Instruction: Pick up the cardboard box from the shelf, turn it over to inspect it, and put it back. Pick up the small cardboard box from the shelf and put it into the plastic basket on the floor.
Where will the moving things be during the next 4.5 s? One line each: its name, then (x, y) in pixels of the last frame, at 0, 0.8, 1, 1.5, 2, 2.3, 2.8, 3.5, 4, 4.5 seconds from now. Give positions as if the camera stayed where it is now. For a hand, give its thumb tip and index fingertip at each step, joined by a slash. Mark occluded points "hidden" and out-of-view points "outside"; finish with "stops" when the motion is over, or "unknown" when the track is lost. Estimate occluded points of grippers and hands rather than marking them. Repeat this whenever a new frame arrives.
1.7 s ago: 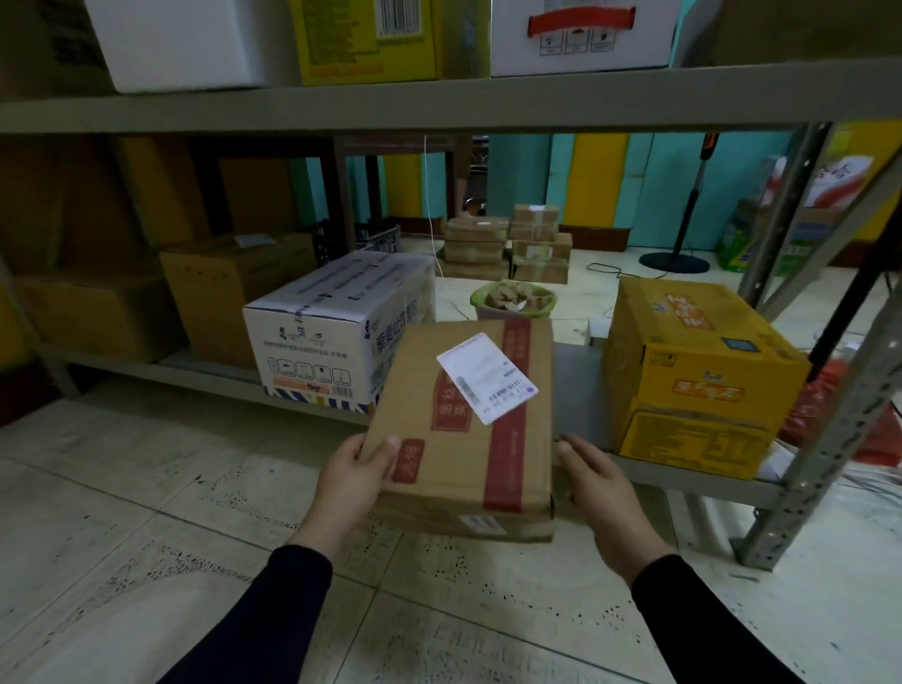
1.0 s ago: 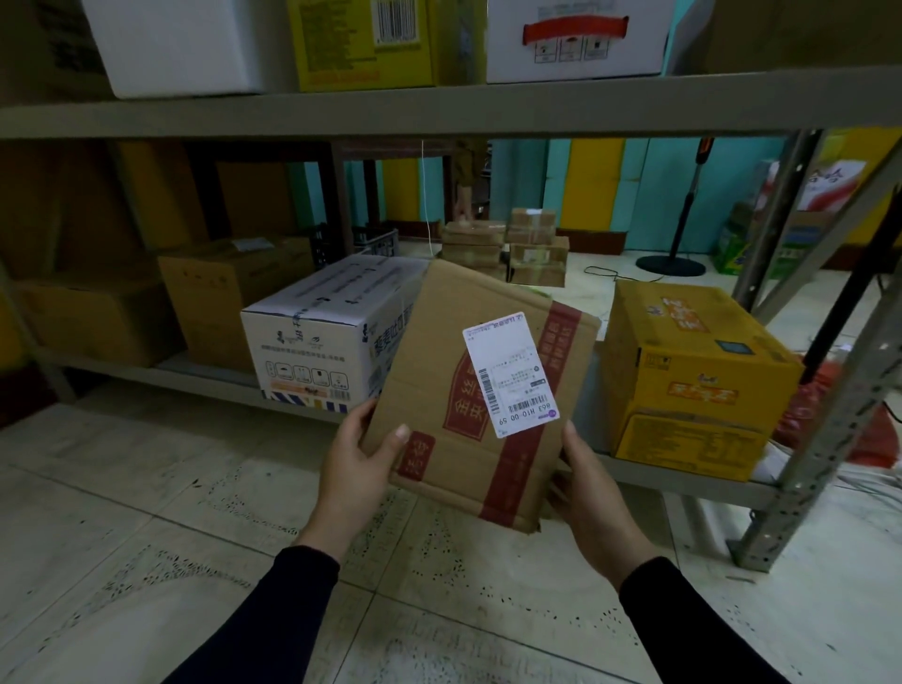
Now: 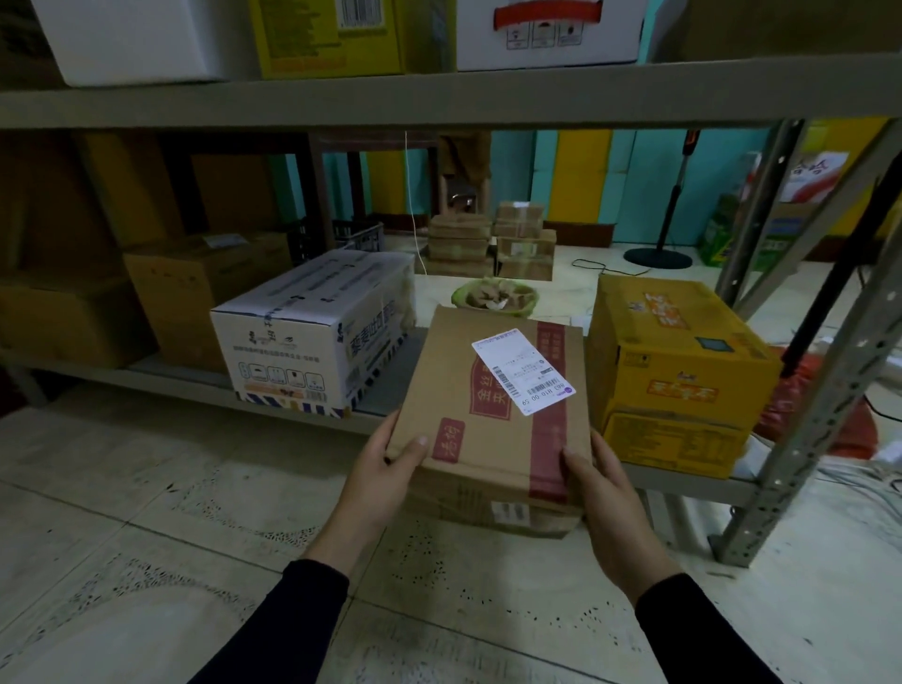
brown cardboard box with red stripe: (493, 416) (529, 402) (523, 399) (516, 391) (527, 376) (530, 373) (540, 369) stops
small taped cardboard box: hidden (448, 348) (448, 348) (448, 348) (448, 348) (448, 348) (448, 348) (439, 344) (426, 355) (422, 323)
left hand: (423, 434)/(413, 407) (472, 384)/(467, 381) (468, 384)/(463, 379) (460, 371)/(455, 364) (482, 353)/(474, 350) (483, 350)/(475, 348) (422, 343)/(422, 349) (431, 330)/(440, 339) (403, 347)/(407, 347) (392, 303)/(395, 308)
right hand: (563, 447)/(573, 421) (592, 387)/(606, 371) (576, 384)/(591, 375) (566, 383)/(588, 383) (576, 369)/(596, 369) (576, 369)/(592, 369) (487, 328)/(494, 324) (445, 322)/(449, 340) (428, 352)/(430, 348) (439, 313)/(441, 304)

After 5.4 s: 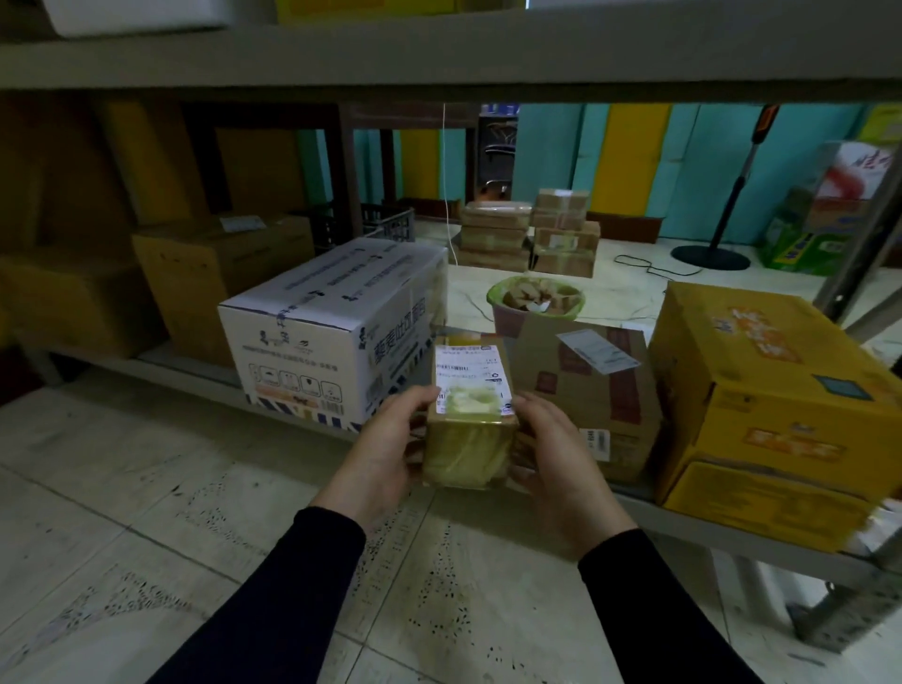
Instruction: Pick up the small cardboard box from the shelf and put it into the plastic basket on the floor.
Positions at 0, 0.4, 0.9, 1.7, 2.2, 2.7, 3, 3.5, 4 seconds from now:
small taped cardboard box: (469, 412) (482, 392) (483, 404) (481, 378) (478, 379) (459, 399) (393, 383) (91, 25) hidden
left hand: (440, 386)/(448, 397) (462, 435)/(446, 402) (459, 463)/(439, 397) (432, 439)/(417, 350) (431, 437)/(414, 353) (427, 412)/(430, 391) (367, 388)/(380, 362) outside/(59, 20) unknown
right hand: (515, 399)/(502, 393) (530, 416)/(519, 407) (561, 377)/(509, 410) (479, 374)/(492, 368) (484, 373)/(493, 369) (503, 374)/(475, 366) (432, 387)/(420, 363) (166, 22)/(148, 47) unknown

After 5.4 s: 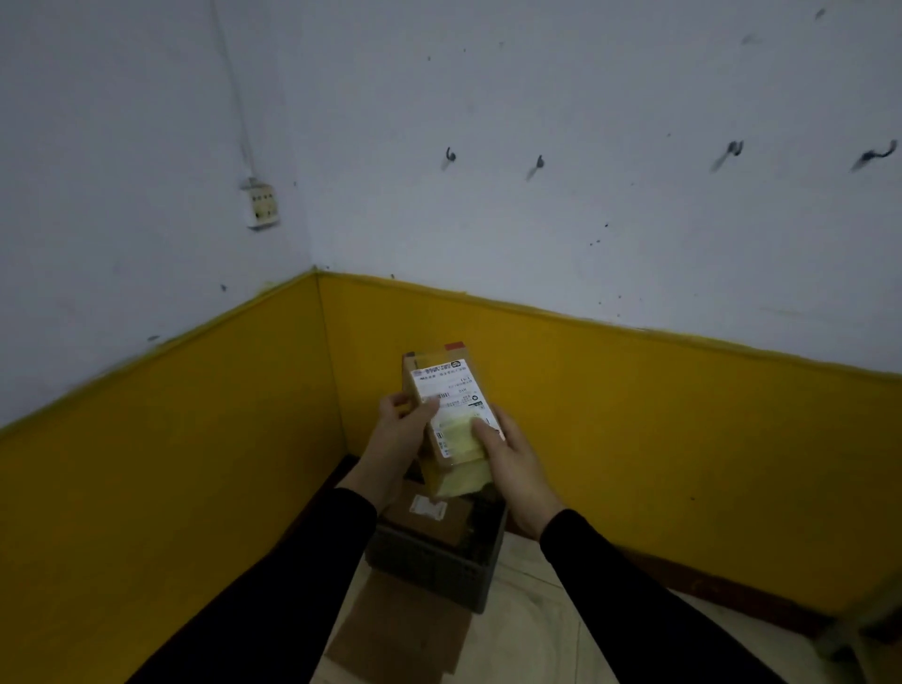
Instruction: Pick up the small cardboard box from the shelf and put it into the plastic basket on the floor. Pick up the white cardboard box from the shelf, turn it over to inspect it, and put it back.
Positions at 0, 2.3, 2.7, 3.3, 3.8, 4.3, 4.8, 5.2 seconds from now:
small taped cardboard box: (451, 419) (480, 526) (475, 518) (476, 495) (476, 495) hidden hidden hidden
left hand: (437, 399)/(415, 395) (474, 528)/(474, 519) (473, 507)/(475, 510) (501, 390)/(494, 389) (578, 302)/(584, 307) (834, 403)/(850, 410) unknown
right hand: (476, 420)/(479, 406) (481, 515)/(493, 516) (483, 509)/(496, 510) (513, 406)/(530, 405) (609, 339)/(644, 342) outside unknown

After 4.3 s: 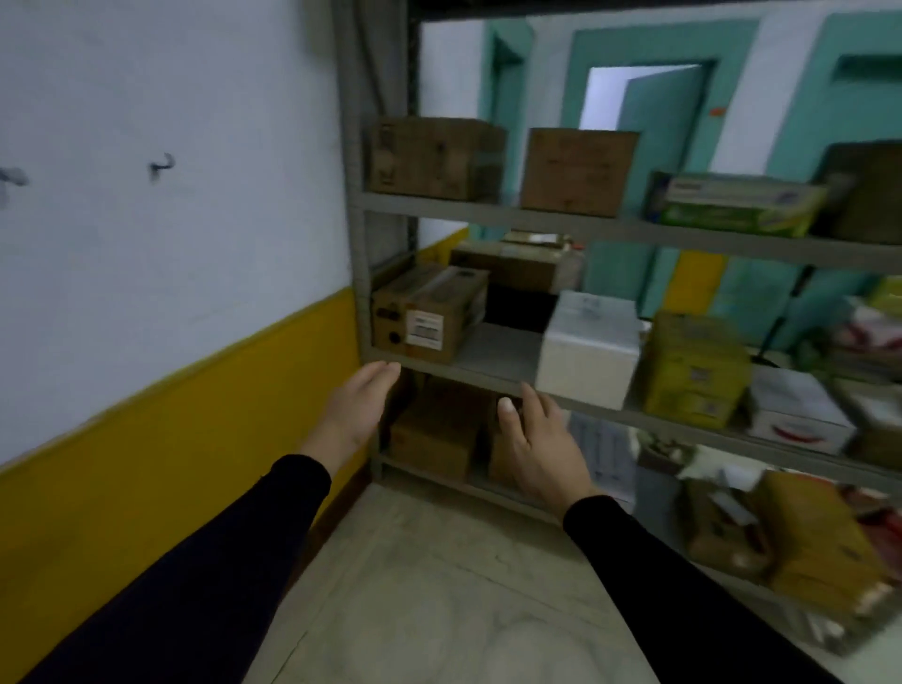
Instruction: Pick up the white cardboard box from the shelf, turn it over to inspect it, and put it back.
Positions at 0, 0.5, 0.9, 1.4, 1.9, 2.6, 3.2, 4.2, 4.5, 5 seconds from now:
white cardboard box with blue print: (606, 458) (606, 458) (606, 458) (606, 458) (606, 458) (622, 500) (630, 531) (630, 528) (630, 531) (625, 535)
left hand: (395, 359)/(391, 355) (696, 371)/(706, 376) (690, 390)/(684, 397) (623, 415)/(617, 426) (593, 466)/(581, 474) (591, 475)/(591, 475) (586, 494)/(600, 499) (597, 518)/(598, 514) (600, 543)/(592, 520) (595, 517)/(595, 510)
right hand: (504, 397)/(521, 380) (807, 420)/(815, 412) (768, 416)/(752, 429) (714, 443)/(704, 464) (655, 486)/(648, 493) (670, 499)/(650, 497) (686, 523)/(668, 519) (691, 532)/(674, 523) (661, 538)/(653, 534) (662, 549)/(657, 539)

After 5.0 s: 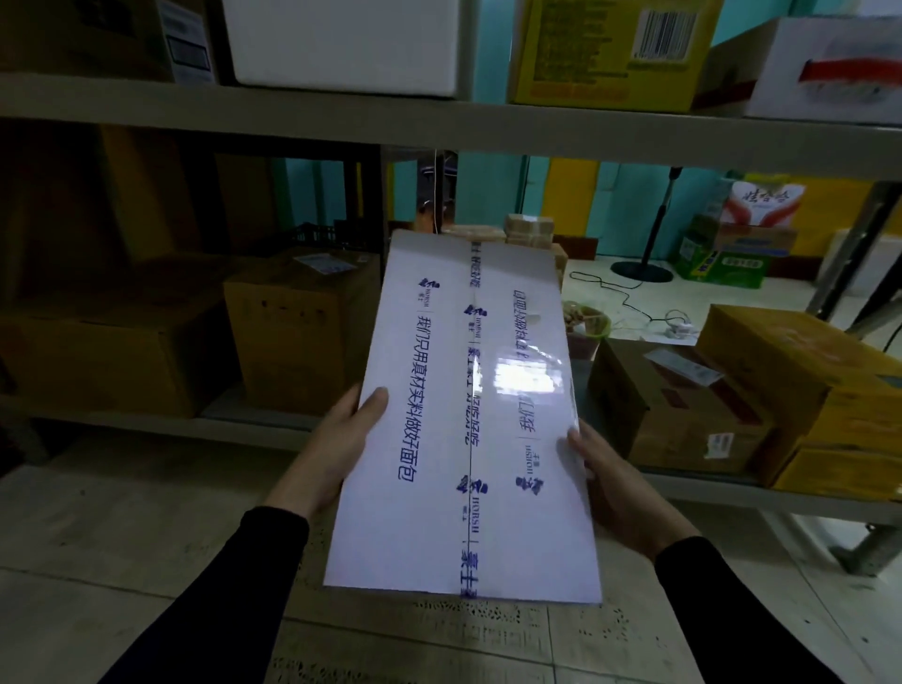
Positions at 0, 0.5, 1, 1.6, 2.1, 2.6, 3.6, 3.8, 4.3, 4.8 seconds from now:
white cardboard box with blue print: (468, 416) (466, 422) (470, 393) (463, 390) (403, 432) (367, 402) (490, 432) (491, 462) (492, 422) (487, 453)
left hand: (387, 389)/(395, 380) (390, 412)/(382, 365) (381, 330)/(381, 317) (376, 259)/(396, 281) (296, 208)/(355, 254) (213, 205)/(304, 307) (292, 398)/(360, 342) (288, 416)/(350, 329) (324, 361)/(364, 381) (336, 424)/(362, 418)
right hand: (561, 429)/(547, 419) (559, 397)/(542, 400) (559, 378)/(554, 369) (542, 362)/(540, 347) (561, 365)/(503, 399) (545, 364)/(492, 375) (810, 317)/(624, 379) (785, 331)/(650, 374) (695, 446)/(622, 454) (689, 446)/(618, 449)

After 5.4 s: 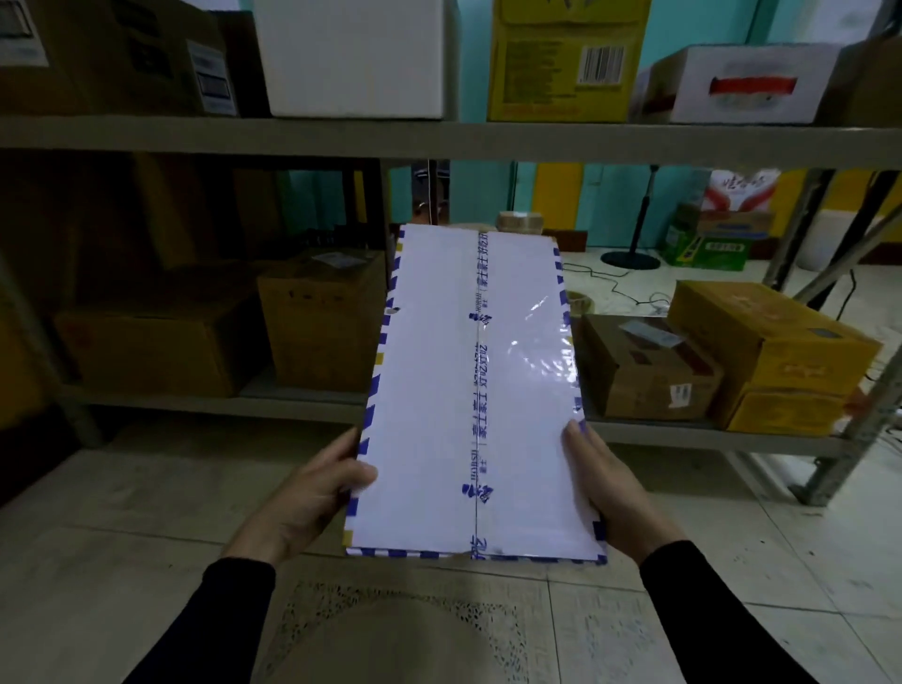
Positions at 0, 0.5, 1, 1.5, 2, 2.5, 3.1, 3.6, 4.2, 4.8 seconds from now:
white cardboard box with blue print: (476, 395) (452, 396) (461, 414) (499, 359) (493, 380) (482, 377) (461, 412) (438, 403) (454, 424) (423, 401)
left hand: (395, 474)/(393, 423) (379, 439)/(379, 430) (363, 418)/(369, 430) (433, 403)/(436, 399) (388, 441)/(382, 404) (385, 419)/(381, 390) (326, 410)/(330, 429) (343, 408)/(358, 418) (329, 392)/(332, 395) (353, 415)/(364, 422)
right hand: (567, 418)/(553, 420) (567, 398)/(544, 404) (588, 424)/(562, 440) (543, 445)/(535, 433) (529, 440)/(529, 416) (520, 441)/(519, 414) (569, 420)/(535, 418) (567, 398)/(564, 410) (550, 424)/(535, 442) (557, 414)/(559, 420)

